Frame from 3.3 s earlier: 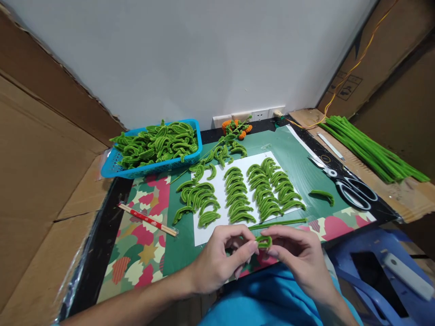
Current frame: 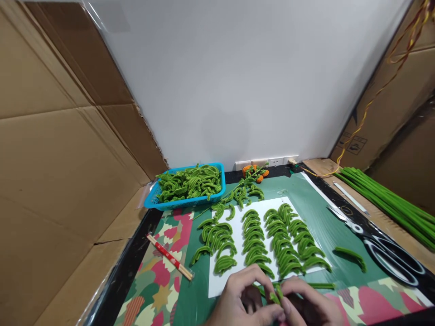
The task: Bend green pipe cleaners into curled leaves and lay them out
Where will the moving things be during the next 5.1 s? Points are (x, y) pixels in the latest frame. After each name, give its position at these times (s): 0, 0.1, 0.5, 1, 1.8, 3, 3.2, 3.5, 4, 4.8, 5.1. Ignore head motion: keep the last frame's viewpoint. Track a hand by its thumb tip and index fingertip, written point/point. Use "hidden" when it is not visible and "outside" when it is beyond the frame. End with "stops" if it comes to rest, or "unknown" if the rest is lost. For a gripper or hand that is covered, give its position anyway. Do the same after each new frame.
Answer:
short green pipe cleaner leaf: (275, 295) (275, 292) (281, 285) (281, 287) (288, 298) (287, 294) (283, 296) (283, 301) (290, 313) outside outside
left hand: (286, 314)/(272, 300) (285, 307)/(272, 296) (283, 291)/(278, 291) (284, 288)/(282, 288) (285, 290)/(278, 296) (285, 296)/(283, 303) (285, 293)/(281, 301) (283, 302)/(282, 309) (290, 312)/(286, 319) (295, 324)/outside outside

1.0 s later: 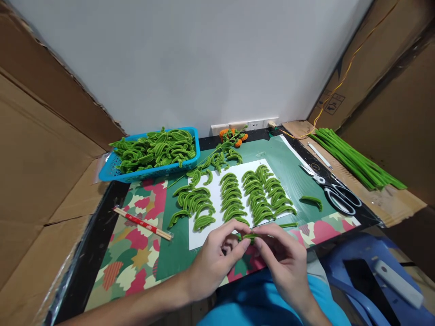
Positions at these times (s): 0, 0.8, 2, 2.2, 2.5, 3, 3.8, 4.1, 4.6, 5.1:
short green pipe cleaner leaf: (249, 237) (255, 244) (254, 242) (251, 243) (251, 247) (256, 255) (262, 263) (260, 265) stops
left hand: (252, 238)/(251, 237) (252, 239)/(247, 243) (253, 243)/(251, 248) (252, 241)/(249, 247) (250, 248)/(249, 253) (255, 255)/(253, 259) (259, 262)/(256, 266) (262, 263)/(254, 265) (248, 270)/(262, 274) (256, 265)/(255, 270)
right hand: (259, 240)/(251, 236) (265, 246)/(253, 244) (257, 246)/(255, 242) (267, 249)/(253, 245) (258, 248)/(254, 252) (270, 259)/(257, 253) (267, 263)/(257, 256) (271, 266)/(262, 262) (258, 258)/(270, 282) (267, 268)/(256, 265)

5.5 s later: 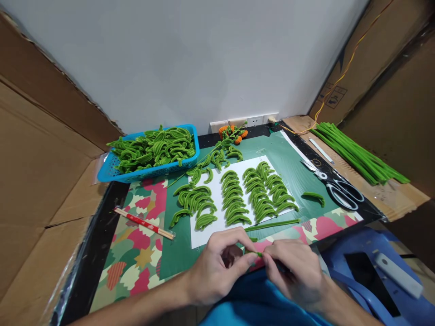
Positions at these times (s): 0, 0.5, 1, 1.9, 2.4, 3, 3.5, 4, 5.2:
short green pipe cleaner leaf: (259, 254) (256, 251) (260, 252) (253, 249) (251, 250) (249, 240) (256, 240) (256, 243) (253, 237)
left hand: (258, 258)/(256, 261) (254, 254)/(255, 256) (254, 255)/(253, 263) (259, 252)/(249, 258) (249, 249)/(242, 264) (251, 245)/(243, 253) (253, 247)/(246, 259) (254, 248)/(249, 262) (250, 241)/(241, 253)
right hand: (267, 253)/(264, 268) (265, 254)/(259, 255) (262, 249)/(270, 268) (259, 249)/(256, 260) (256, 252)/(252, 257) (261, 236)/(255, 244) (260, 240)/(255, 239) (260, 247)/(255, 242) (307, 205)/(341, 179)

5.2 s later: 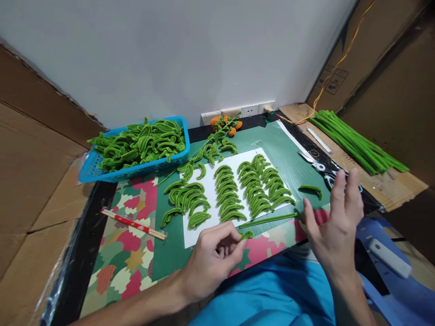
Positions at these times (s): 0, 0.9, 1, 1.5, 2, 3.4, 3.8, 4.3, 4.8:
short green pipe cleaner leaf: (247, 235) (247, 242) (238, 246) (246, 241) (246, 243) (251, 241) (249, 241) (243, 243) (243, 244)
left hand: (245, 240)/(236, 252) (244, 244)/(237, 259) (242, 243)/(234, 259) (243, 245)/(238, 261) (245, 247)/(240, 262) (249, 246)/(248, 251) (248, 246)/(247, 254) (245, 244)/(236, 261) (243, 243)/(234, 263)
right hand: (303, 200)/(340, 173) (256, 244)/(250, 247) (264, 242)/(259, 246) (310, 201)/(333, 179) (255, 249)/(247, 243) (265, 240)/(257, 231) (259, 244)/(251, 243) (250, 242)/(248, 251) (250, 243)/(245, 250)

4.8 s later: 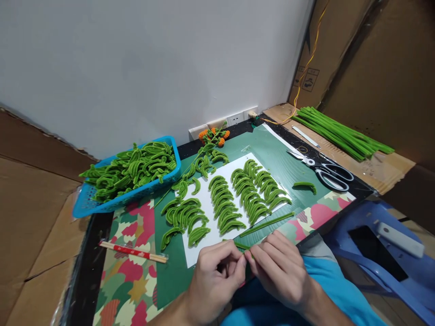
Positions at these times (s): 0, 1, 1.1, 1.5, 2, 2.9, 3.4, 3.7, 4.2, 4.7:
short green pipe cleaner leaf: (245, 255) (247, 259) (246, 256) (258, 250) (305, 192) (303, 188) (302, 196) (302, 192) (312, 189) (306, 189)
left hand: (244, 254)/(239, 277) (245, 258)/(244, 275) (245, 257)/(245, 273) (247, 259)/(256, 254) (242, 250)/(249, 260) stops
right hand: (251, 254)/(247, 261) (257, 258)/(249, 263) (255, 255)/(247, 255) (271, 247)/(257, 249) (309, 192)/(309, 191) (308, 190)/(307, 192) (306, 195)/(304, 190) (306, 190)/(306, 191) (309, 186)/(309, 189) (300, 189)/(300, 176)

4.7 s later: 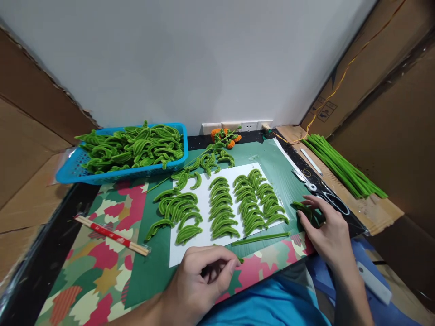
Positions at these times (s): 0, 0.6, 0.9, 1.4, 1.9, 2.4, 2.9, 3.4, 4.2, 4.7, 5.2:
short green pipe cleaner piece: (239, 259) (239, 259) (234, 258) (225, 256) (239, 271) (245, 271) (248, 272) (250, 262) (252, 263) (246, 261) (245, 261)
left hand: (233, 261)/(237, 274) (233, 261)/(238, 272) (232, 260)/(236, 273) (201, 253)/(213, 259) (229, 267)/(242, 266) (233, 271)/(229, 285) (238, 273)/(235, 292) (238, 267)/(236, 286) (241, 275)/(243, 283) (242, 279)/(230, 311) (240, 276)/(233, 298)
right hand: (300, 210)/(302, 197) (299, 209)/(296, 200) (308, 210)/(303, 201) (236, 269)/(231, 266) (250, 269)/(251, 285) (259, 266)/(257, 276) (263, 263)/(265, 287) (257, 248)/(269, 274) (266, 249)/(258, 257) (250, 261)/(247, 251) (249, 257)/(247, 256)

